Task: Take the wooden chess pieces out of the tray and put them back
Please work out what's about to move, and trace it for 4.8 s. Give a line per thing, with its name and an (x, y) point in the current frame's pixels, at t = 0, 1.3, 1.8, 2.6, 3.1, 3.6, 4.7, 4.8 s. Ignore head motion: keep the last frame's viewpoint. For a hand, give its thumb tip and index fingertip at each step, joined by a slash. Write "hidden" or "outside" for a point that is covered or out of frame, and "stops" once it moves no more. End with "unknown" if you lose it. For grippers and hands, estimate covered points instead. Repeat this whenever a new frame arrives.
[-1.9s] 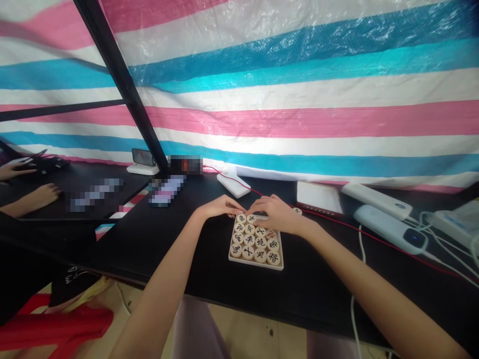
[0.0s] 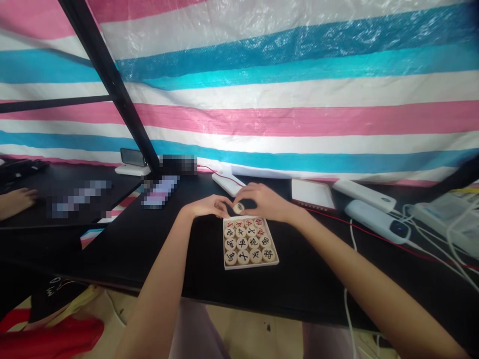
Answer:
wooden chess piece, black character: (239, 207) (298, 215) hidden hidden hidden hidden hidden hidden
wooden chess piece, black character: (251, 230) (251, 230) (251, 230) (265, 211) (294, 220) hidden (293, 218) (293, 218)
wooden chess piece, black character: (240, 232) (240, 232) (240, 232) (240, 232) (240, 232) (240, 232) (286, 220) (285, 221)
right hand: (242, 212)/(237, 207) (304, 218)/(301, 217) (264, 226)/(255, 225) (266, 216)/(264, 211) (299, 223)/(294, 220) (286, 224)/(277, 219) (290, 224)/(287, 218) (290, 224)/(285, 219)

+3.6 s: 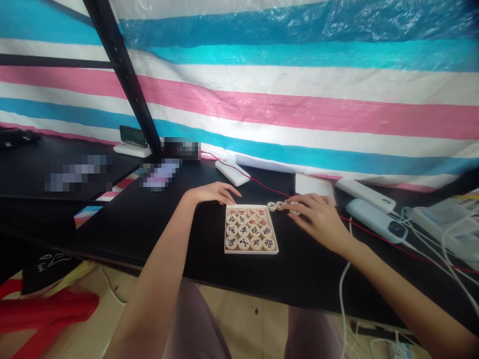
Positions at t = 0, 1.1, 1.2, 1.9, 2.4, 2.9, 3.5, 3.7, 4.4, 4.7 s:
wooden chess piece, black character: (242, 219) (287, 212) (286, 213) hidden hidden hidden (286, 214) stops
wooden chess piece, black character: (232, 219) (232, 219) (232, 219) (232, 219) (232, 219) (280, 216) (277, 213) stops
right hand: (290, 215)/(280, 209) (293, 216)/(290, 209) (293, 216)/(288, 211) (255, 224)/(243, 223) (255, 215)/(250, 213) (284, 219)/(281, 214) (298, 213)/(291, 206) (306, 216)/(311, 198) (294, 216)/(304, 196) (293, 216)/(301, 197)

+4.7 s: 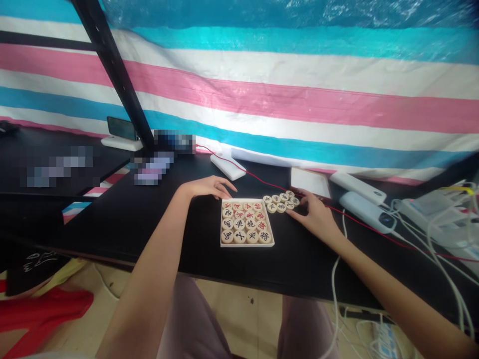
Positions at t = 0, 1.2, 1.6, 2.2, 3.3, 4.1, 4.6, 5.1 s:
wooden chess piece, black character: hidden hidden hidden hidden (260, 202) (274, 216) stops
wooden chess piece, black character: (250, 223) (250, 223) (250, 223) (250, 223) (250, 223) (250, 223) (251, 223) (288, 216)

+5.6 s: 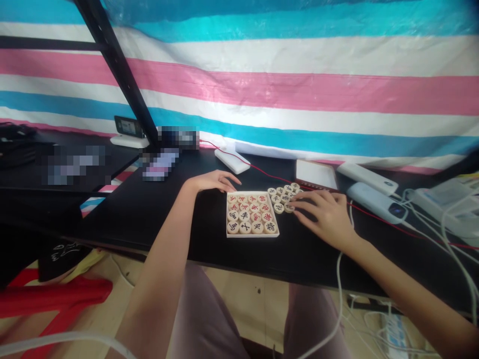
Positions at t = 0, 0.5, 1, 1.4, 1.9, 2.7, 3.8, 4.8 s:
wooden chess piece, black character: (270, 226) (270, 227) (269, 223) (278, 213) (300, 204) hidden (298, 203) (298, 203)
wooden chess piece, black character: (257, 227) (257, 227) (257, 227) (257, 227) (257, 227) (255, 223) (307, 201) hidden
right hand: (297, 210)/(290, 204) (273, 234)/(265, 224) (273, 232)/(263, 223) (282, 217)/(277, 209) (304, 210)/(299, 209) (257, 224)/(253, 227) (312, 205)/(311, 199) (259, 208)/(256, 203)

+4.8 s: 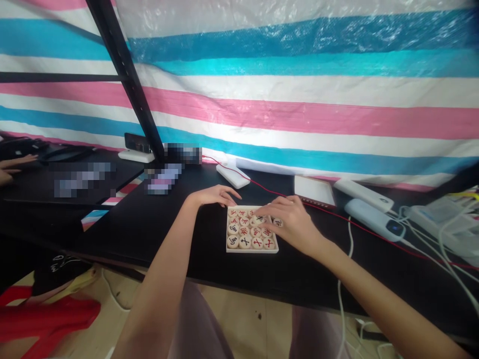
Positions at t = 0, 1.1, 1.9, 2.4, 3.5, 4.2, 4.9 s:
wooden chess piece, black character: (245, 241) (245, 242) (294, 235) stops
wooden chess piece, black character: (234, 228) (234, 228) (234, 228) (234, 228) (313, 229) hidden hidden
wooden chess piece, black character: (233, 240) (233, 240) (233, 240) (233, 240) (233, 240) (233, 240) (297, 221)
right hand: (260, 224)/(257, 218) (254, 246)/(245, 247) (299, 238)/(298, 237) (299, 235)/(290, 230) (317, 234)/(320, 235) (272, 244)/(258, 237) (298, 228)/(295, 221)

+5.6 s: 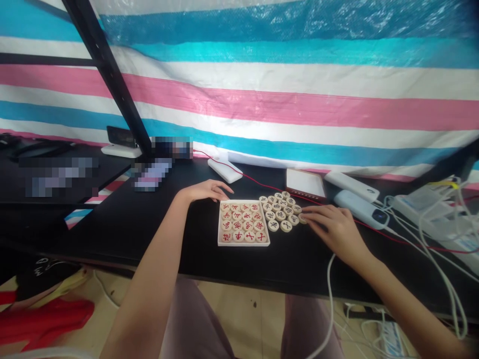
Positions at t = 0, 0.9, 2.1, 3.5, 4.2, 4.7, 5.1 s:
white square tray: (242, 223) (242, 223) (223, 219) (214, 215) stops
wooden chess piece, red character: (226, 207) (227, 204) (261, 198) (256, 201) hidden hidden hidden
wooden chess piece, red character: (226, 215) (226, 215) (226, 215) (204, 198) (247, 205) hidden hidden
left hand: (227, 199)/(233, 194) (226, 201)/(232, 193) (211, 197)/(217, 193) (205, 195)/(209, 185) stops
right hand: (308, 221)/(302, 218) (223, 208)/(228, 205) (260, 197)/(264, 196) (206, 201)/(209, 195) (247, 204)/(245, 202) (230, 195)/(228, 189) (220, 199)/(216, 195)

